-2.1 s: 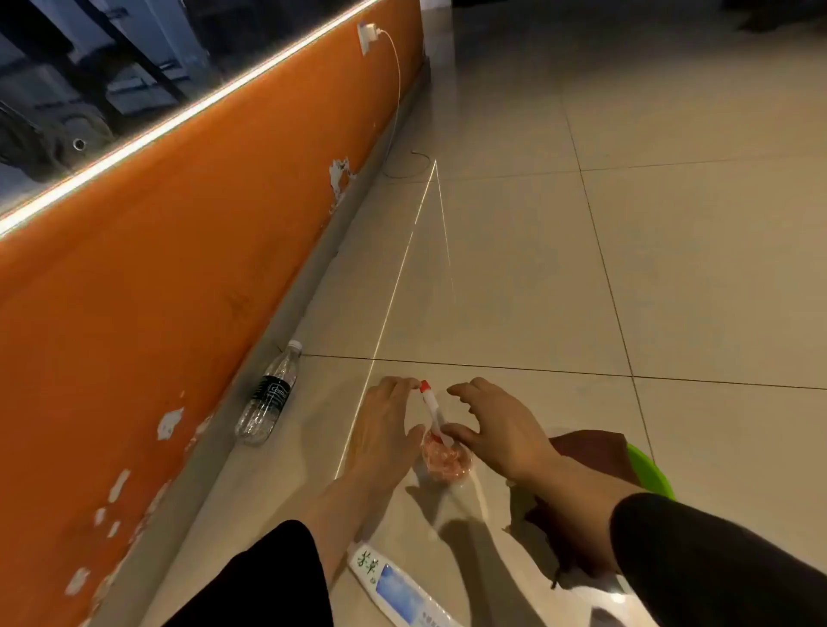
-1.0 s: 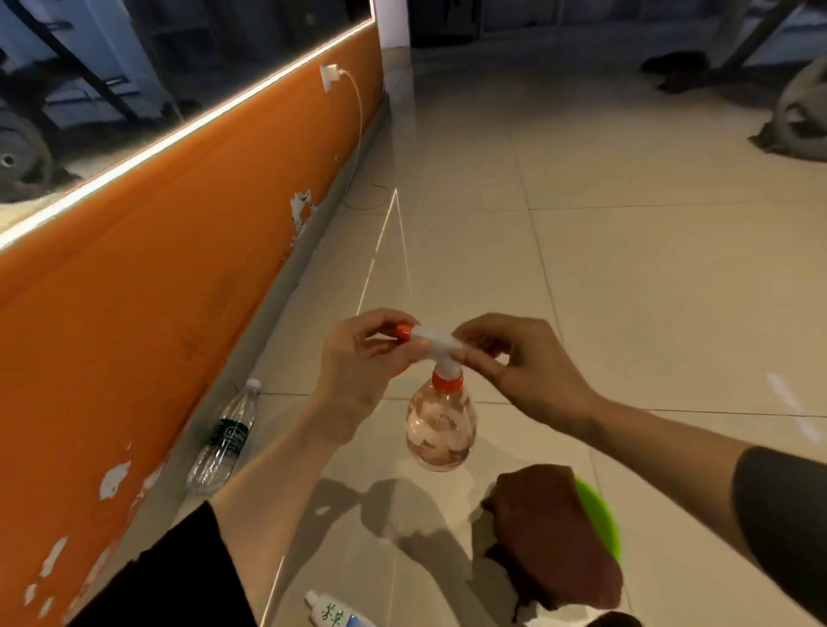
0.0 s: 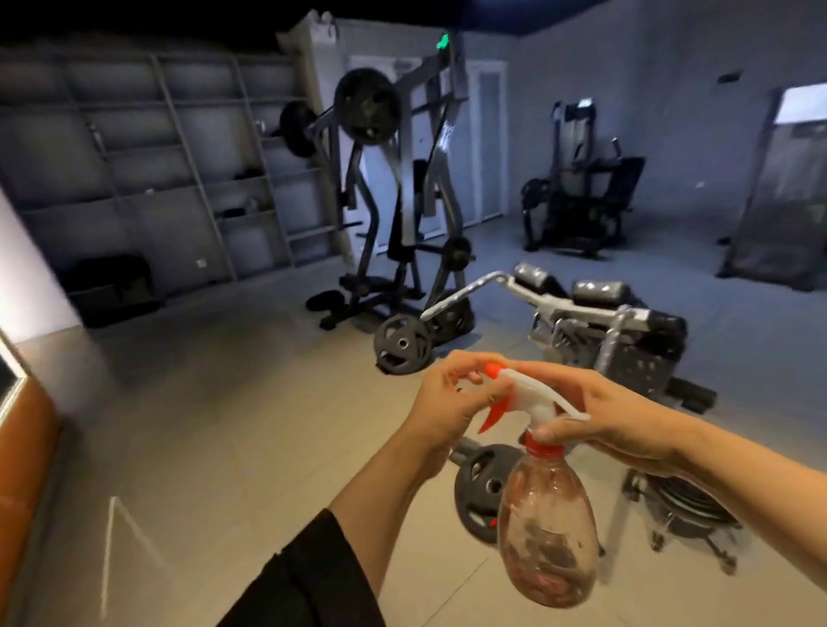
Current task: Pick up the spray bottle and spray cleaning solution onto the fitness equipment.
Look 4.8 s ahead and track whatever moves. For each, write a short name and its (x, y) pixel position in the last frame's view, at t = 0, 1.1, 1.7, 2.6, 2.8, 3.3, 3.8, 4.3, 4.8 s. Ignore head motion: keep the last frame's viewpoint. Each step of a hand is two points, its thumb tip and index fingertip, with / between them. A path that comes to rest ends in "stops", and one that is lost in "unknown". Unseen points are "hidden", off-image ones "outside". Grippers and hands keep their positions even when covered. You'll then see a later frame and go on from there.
pink spray bottle with white and red nozzle: (545, 498) (595, 373) (560, 370) (521, 391) (516, 409) (525, 384) (539, 363) (464, 343) (401, 337)
left hand: (523, 381)/(520, 367) (613, 404)/(592, 373) (567, 390)/(559, 366) (517, 412)/(522, 389) (512, 426)/(517, 406) (523, 404)/(524, 385) (543, 382)/(538, 366) (475, 361)/(462, 345) (409, 349)/(401, 342)
right hand: (539, 436)/(500, 370) (581, 337)/(594, 335) (558, 336)/(570, 345) (524, 359)/(534, 368) (522, 372)/(535, 387) (525, 349)/(540, 364) (537, 328)/(550, 342) (455, 317)/(461, 317) (397, 317)/(402, 320)

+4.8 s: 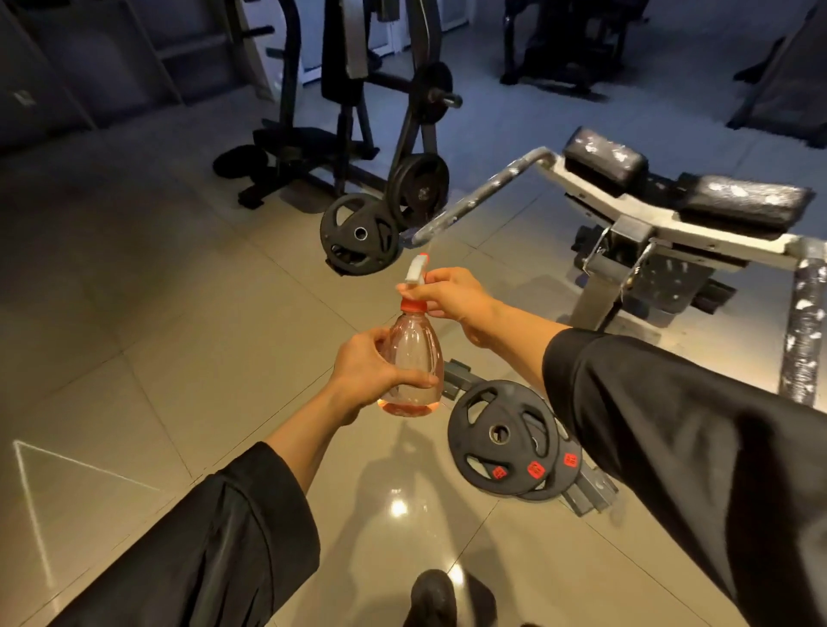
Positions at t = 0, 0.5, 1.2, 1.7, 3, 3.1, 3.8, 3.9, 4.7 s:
pink spray bottle with white and red nozzle: (412, 345) (421, 312) (484, 257) (495, 239) (514, 194) (507, 190) (625, 221) (649, 236) (658, 251)
left hand: (436, 379)/(408, 341) (441, 342)/(417, 312) (504, 282)/(479, 259) (511, 265)/(490, 242) (516, 218)/(512, 197) (508, 214)/(508, 193) (621, 249)/(626, 224) (646, 264)/(649, 238) (662, 279)/(654, 247)
right hand: (396, 291)/(408, 296) (402, 263)/(417, 271) (472, 209)/(486, 214) (482, 196)/(492, 201) (515, 150)/(520, 159) (510, 147)/(515, 155) (641, 184)/(651, 186) (667, 195)/(675, 199) (666, 210)/(671, 213)

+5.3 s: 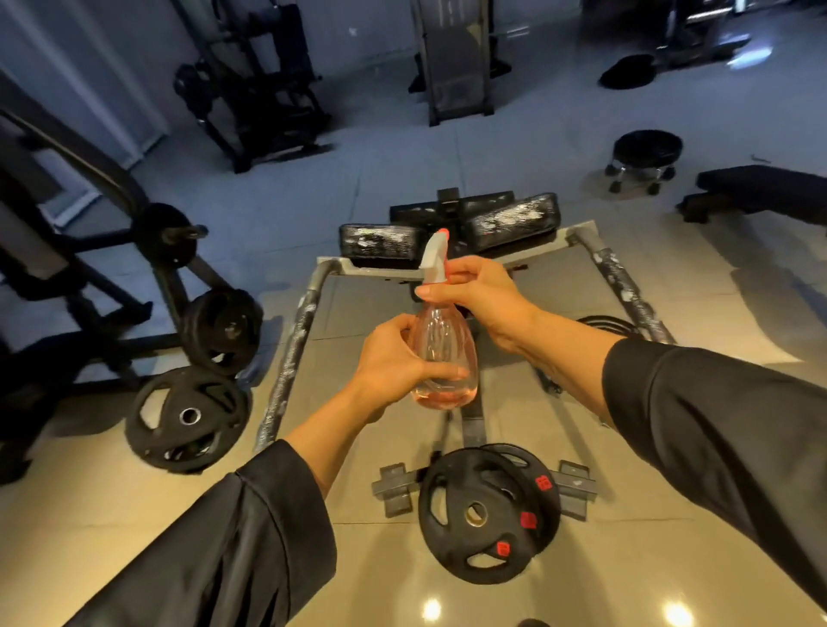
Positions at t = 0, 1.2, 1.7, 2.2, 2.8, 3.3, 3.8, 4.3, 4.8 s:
pink spray bottle with white and red nozzle: (443, 335) (157, 280) (222, 271) (225, 259) (226, 246) (226, 222) (282, 217) (316, 206) (314, 187)
left hand: (465, 371)/(434, 330) (151, 305)/(160, 267) (201, 289)/(232, 262) (208, 274)/(229, 250) (209, 258)/(232, 238) (211, 233)/(234, 213) (268, 227)/(295, 212) (297, 209)/(328, 201) (293, 185)/(325, 189)
right hand: (418, 294)/(433, 272) (143, 244)/(181, 246) (227, 242)/(250, 250) (233, 230)/(253, 241) (238, 222)/(250, 233) (235, 195)/(253, 207) (299, 195)/(294, 208) (331, 188)/(337, 204) (328, 176)/(333, 188)

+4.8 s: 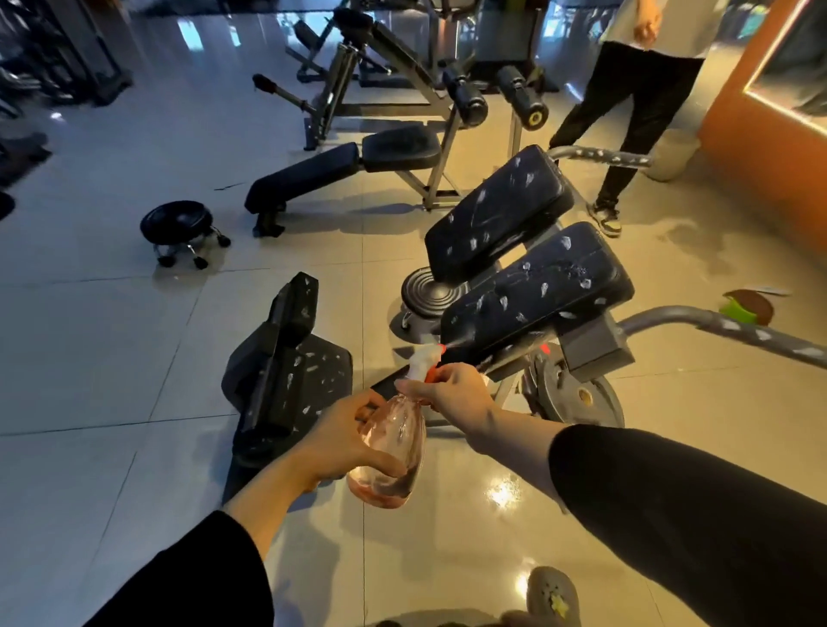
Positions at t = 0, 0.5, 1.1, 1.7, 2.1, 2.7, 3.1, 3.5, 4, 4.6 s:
pink spray bottle with white and red nozzle: (395, 433) (412, 328) (452, 273) (417, 312) (398, 317) (478, 252) (480, 267) (431, 331) (319, 437) (379, 549)
left hand: (408, 474)/(397, 412) (429, 352)/(405, 302) (466, 294)/(447, 250) (428, 333)/(408, 296) (413, 337)/(391, 302) (495, 272)/(470, 232) (492, 291)/(470, 251) (445, 361)/(421, 314) (351, 462)/(304, 419) (418, 560)/(359, 550)
right hand: (397, 381)/(407, 389) (407, 276)/(418, 280) (450, 222)/(461, 242) (406, 264)/(415, 278) (388, 272)/(397, 283) (474, 196)/(483, 205) (473, 214)/(484, 223) (417, 287)/(430, 288) (297, 411)/(304, 384) (349, 540)/(334, 503)

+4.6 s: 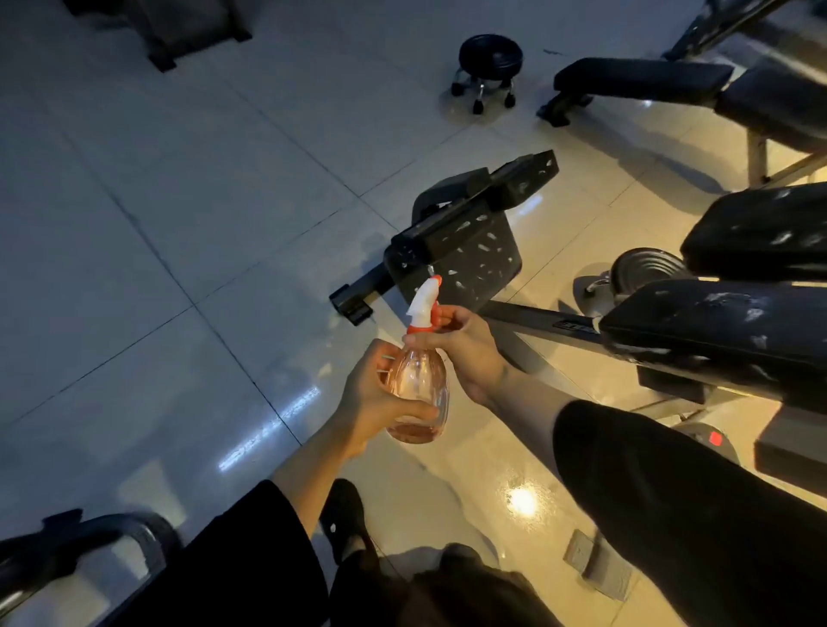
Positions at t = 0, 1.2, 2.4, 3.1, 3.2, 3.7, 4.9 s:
pink spray bottle with white and red nozzle: (419, 372) (433, 358) (497, 310) (449, 384) (446, 393) (455, 427) (479, 408)
left hand: (437, 410)/(407, 358) (450, 381)/(417, 341) (515, 343)/(483, 300) (474, 407)/(439, 372) (475, 415)/(435, 379) (491, 452)/(442, 417) (508, 430)/(459, 392)
right hand: (407, 341)/(420, 315) (427, 319)/(431, 315) (488, 267)/(501, 264) (433, 349)/(439, 345) (430, 357)/(436, 354) (435, 391)/(440, 384) (462, 371)/(463, 370)

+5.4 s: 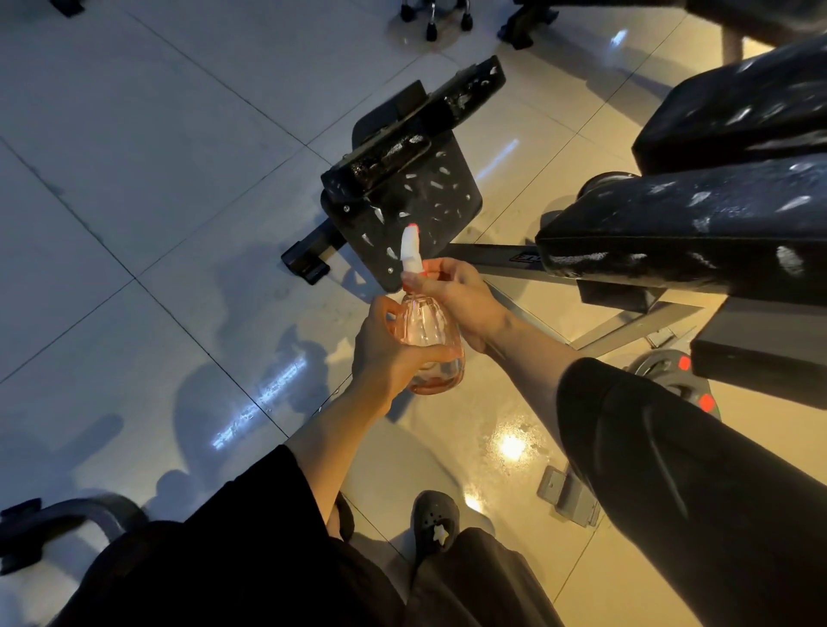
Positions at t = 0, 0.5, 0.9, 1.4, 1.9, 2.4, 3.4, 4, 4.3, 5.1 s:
pink spray bottle with white and red nozzle: (425, 326) (445, 337) (436, 376) (394, 387) (387, 338) (390, 290) (477, 139) (647, 234) (519, 292) outside
left hand: (455, 351)/(415, 311) (479, 371)/(435, 326) (458, 407)/(427, 366) (418, 401)/(380, 377) (406, 364)/(371, 323) (422, 311)/(373, 279) (489, 195)/(465, 104) (650, 293)/(657, 171) (526, 361)/(516, 263) outside
right hand: (401, 280)/(412, 277) (428, 296)/(434, 293) (415, 330)/(420, 335) (368, 339)/(374, 347) (357, 282)/(367, 287) (361, 231)/(374, 232) (471, 35)/(511, 47) (664, 120)/(698, 128) (529, 231)/(552, 227) outside

